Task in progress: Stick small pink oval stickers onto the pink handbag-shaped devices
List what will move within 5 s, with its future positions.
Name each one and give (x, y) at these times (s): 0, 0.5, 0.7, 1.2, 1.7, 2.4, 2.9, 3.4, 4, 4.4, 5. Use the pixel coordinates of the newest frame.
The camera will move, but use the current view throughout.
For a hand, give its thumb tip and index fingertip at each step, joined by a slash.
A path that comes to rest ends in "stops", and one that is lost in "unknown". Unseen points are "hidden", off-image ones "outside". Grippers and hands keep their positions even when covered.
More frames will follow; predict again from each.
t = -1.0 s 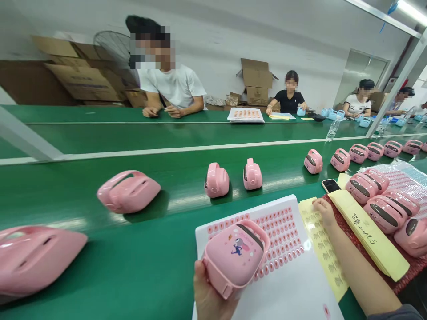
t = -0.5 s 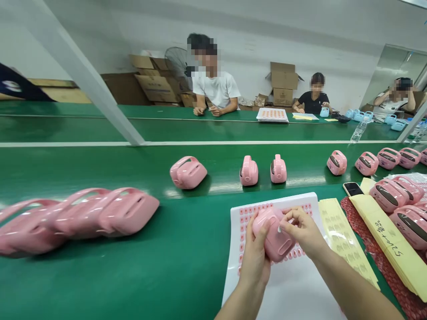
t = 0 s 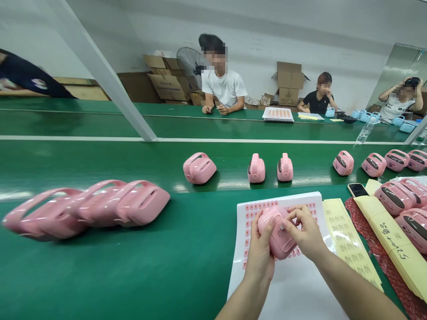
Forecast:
pink handbag-shaped device with cartoon print: (277, 231) (275, 233) (262, 243) (240, 240) (249, 238) (255, 238) (258, 236) (258, 236) (257, 241) (241, 246) (246, 245)
left hand: (273, 216)/(263, 208) (264, 217)/(264, 210) (243, 235)/(249, 222) (217, 242)/(235, 223) (230, 242)/(246, 223) (238, 240)/(253, 223) (239, 239)/(254, 223) (240, 240)/(256, 220) (243, 240)/(254, 223) (211, 251)/(221, 231) (227, 245)/(233, 226)
right hand: (283, 221)/(284, 226) (288, 214)/(285, 217) (287, 200)/(282, 191) (280, 210)/(272, 200) (263, 229)/(273, 210) (271, 225)/(282, 212) (274, 222)/(286, 210) (277, 226)/(282, 212) (267, 232)/(282, 198) (279, 211)/(269, 197) (278, 209)/(269, 199)

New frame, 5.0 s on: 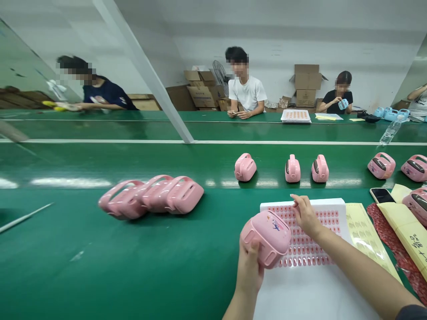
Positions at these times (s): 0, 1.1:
pink handbag-shaped device with cartoon print: (267, 238) (288, 252)
left hand: (251, 236)/(255, 220) (282, 280)/(270, 243)
right hand: (296, 208)/(287, 198) (294, 237)/(276, 212)

